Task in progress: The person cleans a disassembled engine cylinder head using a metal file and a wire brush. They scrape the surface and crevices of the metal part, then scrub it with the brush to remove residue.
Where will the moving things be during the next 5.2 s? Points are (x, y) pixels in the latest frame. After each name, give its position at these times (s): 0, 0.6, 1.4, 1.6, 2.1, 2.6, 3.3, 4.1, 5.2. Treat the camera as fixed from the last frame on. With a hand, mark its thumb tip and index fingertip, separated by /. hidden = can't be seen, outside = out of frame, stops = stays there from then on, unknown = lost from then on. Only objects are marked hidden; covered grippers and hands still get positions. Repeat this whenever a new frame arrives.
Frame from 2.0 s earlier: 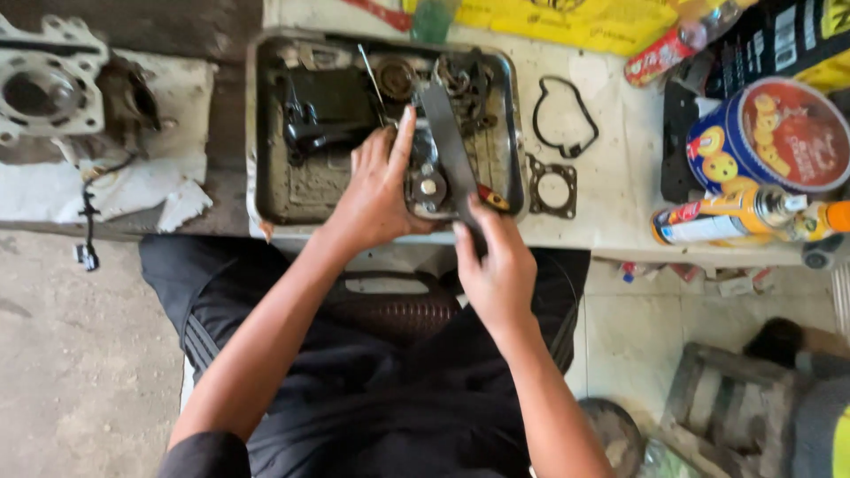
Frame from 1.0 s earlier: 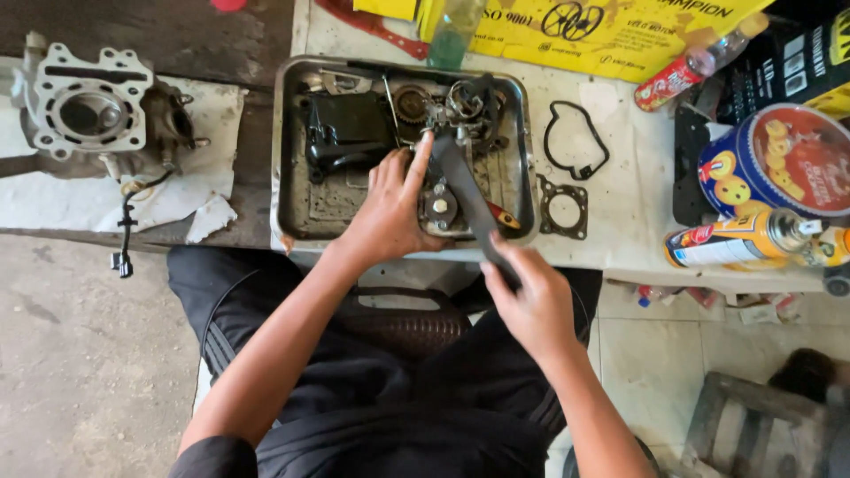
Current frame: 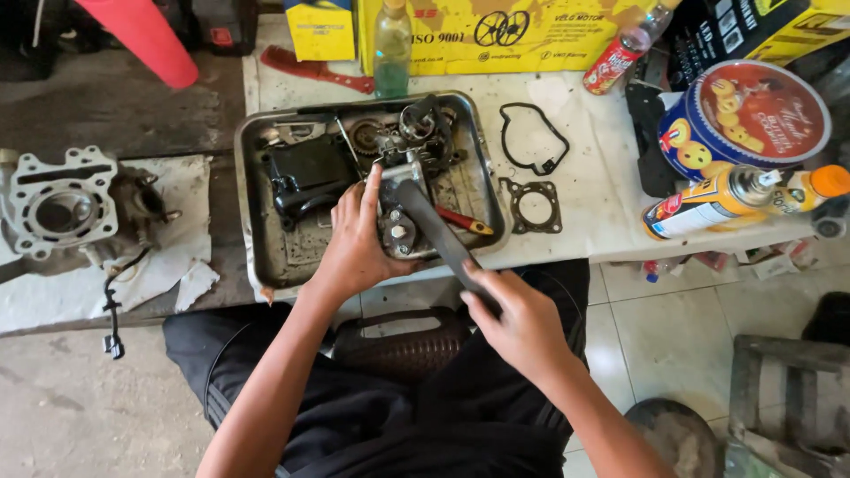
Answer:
black-handled wire brush: (442, 242) (427, 204) (499, 227) (508, 226) (500, 192) (450, 73) (450, 179) (431, 171) (456, 236)
small metal engine part with round bolted cap: (402, 210) (400, 213) (390, 208) (395, 209) (377, 207) (369, 210) (370, 203) (369, 204) (386, 196)
left hand: (420, 267)/(374, 168) (417, 267)/(377, 166) (434, 241)/(335, 180) (433, 233)/(341, 174) (396, 240)/(338, 175) (383, 246)/(339, 171) (388, 241)/(338, 163) (391, 239)/(342, 167) (400, 244)/(356, 170)
right hand: (466, 296)/(462, 274) (442, 262)/(442, 239) (504, 281)/(519, 253) (516, 265)/(520, 245) (509, 240)/(474, 210) (402, 148)/(397, 111) (384, 150)/(397, 171) (361, 152)/(375, 170) (466, 180)/(423, 156)

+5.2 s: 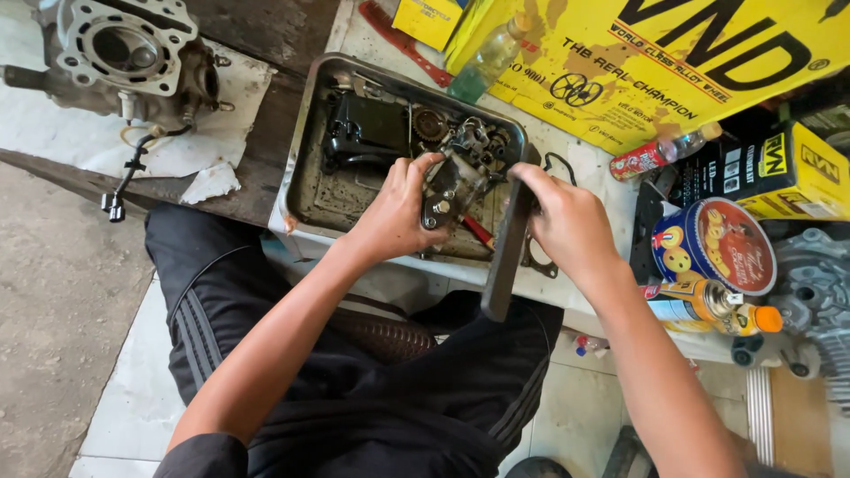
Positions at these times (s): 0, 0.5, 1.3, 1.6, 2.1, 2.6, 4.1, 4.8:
black-handled wire brush: (509, 247) (481, 184) (505, 167) (513, 209) (535, 243) (531, 259) (532, 239) (523, 228)
small metal engine part with round bolted cap: (452, 189) (449, 188) (460, 189) (459, 191) (459, 194) (458, 203) stops
left hand: (442, 235)/(438, 155) (445, 234)/(439, 153) (451, 234)/(445, 158) (453, 233)/(446, 157) (463, 244)/(448, 157) (460, 246)/(452, 163) stops
right hand: (535, 204)/(515, 169) (498, 154)/(464, 141) (500, 148)/(509, 94) (484, 181)/(489, 175) (482, 189)/(489, 202) (478, 195)/(490, 183) (483, 196)/(489, 197) (475, 189)/(486, 177)

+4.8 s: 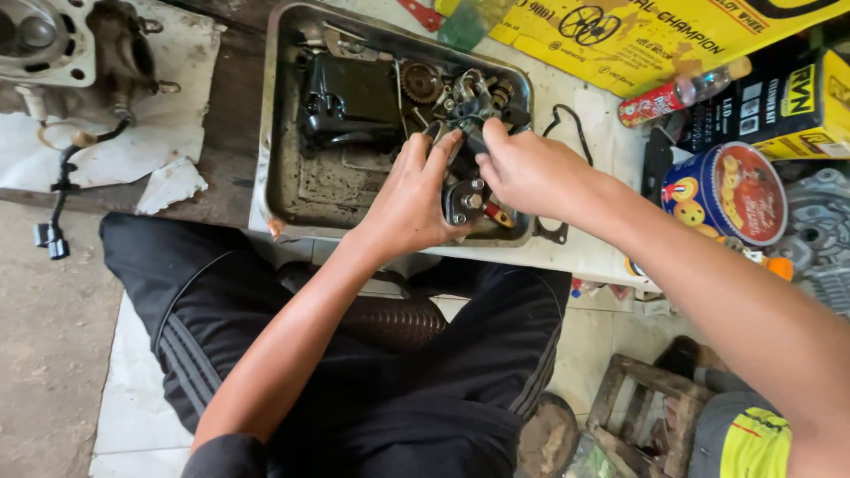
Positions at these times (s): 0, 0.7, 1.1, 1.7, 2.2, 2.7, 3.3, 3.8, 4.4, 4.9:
black-handled wire brush: (545, 206) (540, 201) (537, 198) (534, 189) (593, 198) (566, 188) (544, 212) (522, 207) (522, 199) (521, 176)
small metal engine part with round bolted cap: (467, 181) (469, 181) (473, 178) (472, 179) (470, 173) (462, 169) (459, 176) (447, 159) (435, 166) (442, 168)
left hand: (474, 226)/(457, 131) (472, 230)/(462, 134) (473, 224)/(460, 129) (480, 230)/(464, 131) (476, 226)/(458, 130) (465, 218)/(449, 126) (466, 219)/(451, 134) (453, 204)/(443, 116) (437, 215)/(427, 120) (439, 227)/(430, 118)
right hand: (488, 161)/(498, 143) (488, 167)/(498, 150) (514, 184)/(525, 176) (503, 181)/(506, 164) (560, 124)/(557, 130) (633, 151)/(624, 152) (570, 200)/(581, 184) (565, 194)/(574, 179) (568, 168)/(573, 167) (415, 32)/(407, 30)

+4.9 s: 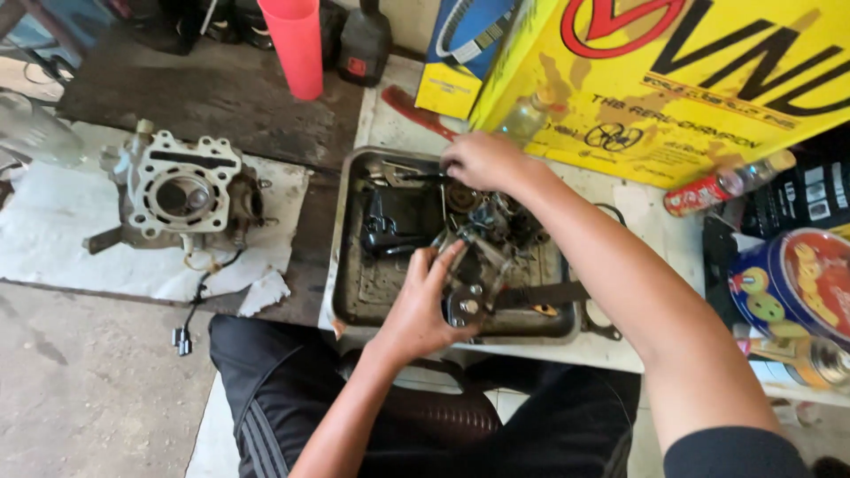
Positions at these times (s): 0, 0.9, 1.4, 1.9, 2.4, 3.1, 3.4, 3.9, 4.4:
small thin metal file: hidden hidden hidden (487, 237) (499, 266) (480, 257) (498, 276) (491, 271) (491, 293)
right hand: (452, 169)/(446, 168) (402, 156)/(401, 149) (407, 155)/(408, 151) (501, 241)/(489, 239) (495, 272)/(498, 266) (478, 265)/(485, 269) (495, 277)/(496, 277) (484, 268)/(491, 270) (484, 296)/(492, 296)

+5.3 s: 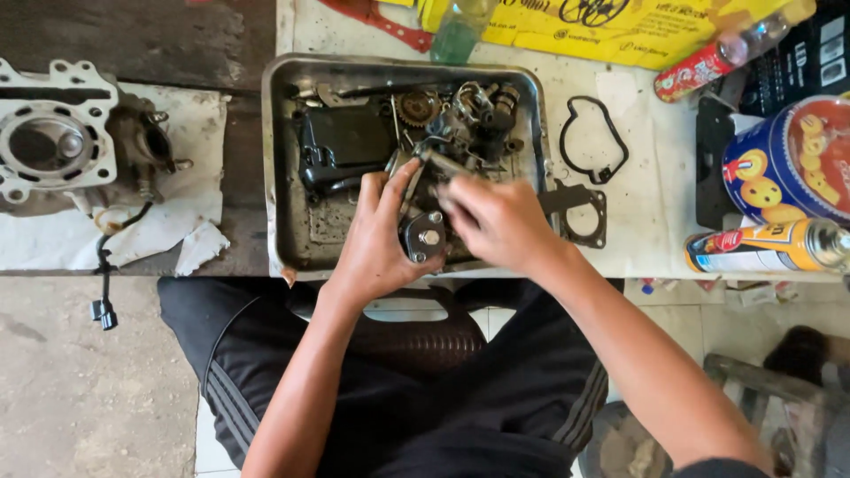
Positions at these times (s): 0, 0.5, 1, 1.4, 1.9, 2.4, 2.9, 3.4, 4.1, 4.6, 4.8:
small thin metal file: (449, 197) (464, 199) (439, 174) (437, 191) (451, 182) (460, 196) (457, 194) (446, 182) (445, 177) (452, 190) (446, 195)
right hand: (447, 203)/(452, 205) (465, 205)/(459, 200) (442, 188)/(442, 187) (444, 200)/(436, 195) (459, 188)/(449, 181) (470, 208)/(464, 201) (468, 205)/(463, 206) (460, 195)/(452, 188) (458, 189)/(446, 186) (466, 198)/(455, 199) (458, 202)/(445, 204)

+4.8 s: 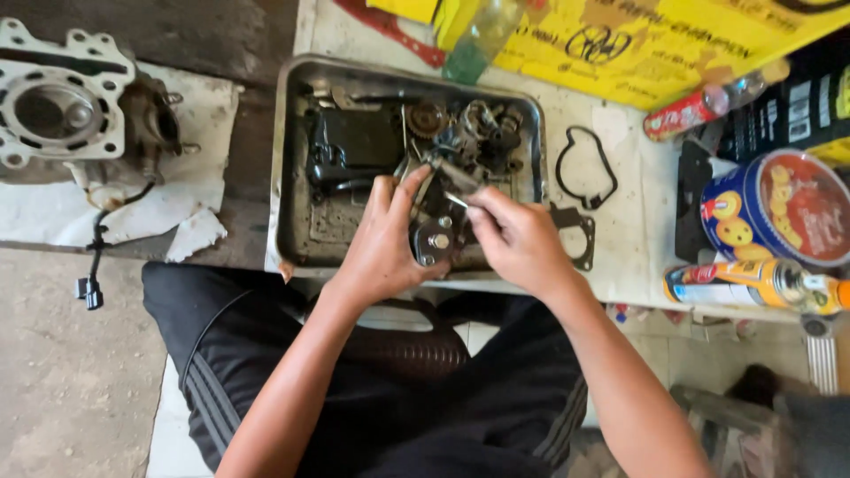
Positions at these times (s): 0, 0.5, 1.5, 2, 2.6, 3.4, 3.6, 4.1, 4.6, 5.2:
small thin metal file: (461, 203) (467, 185) (458, 196) (454, 197) (447, 185) (445, 192) (460, 208) (448, 199) (458, 207) (459, 215)
right hand: (471, 211)/(460, 211) (479, 193)/(468, 193) (465, 213)/(459, 203) (464, 205)/(456, 197) (449, 195)/(448, 193) (454, 200)/(449, 199) (466, 211)/(457, 214) (454, 203)/(449, 205) (466, 212)/(459, 213) (471, 223)/(468, 228)

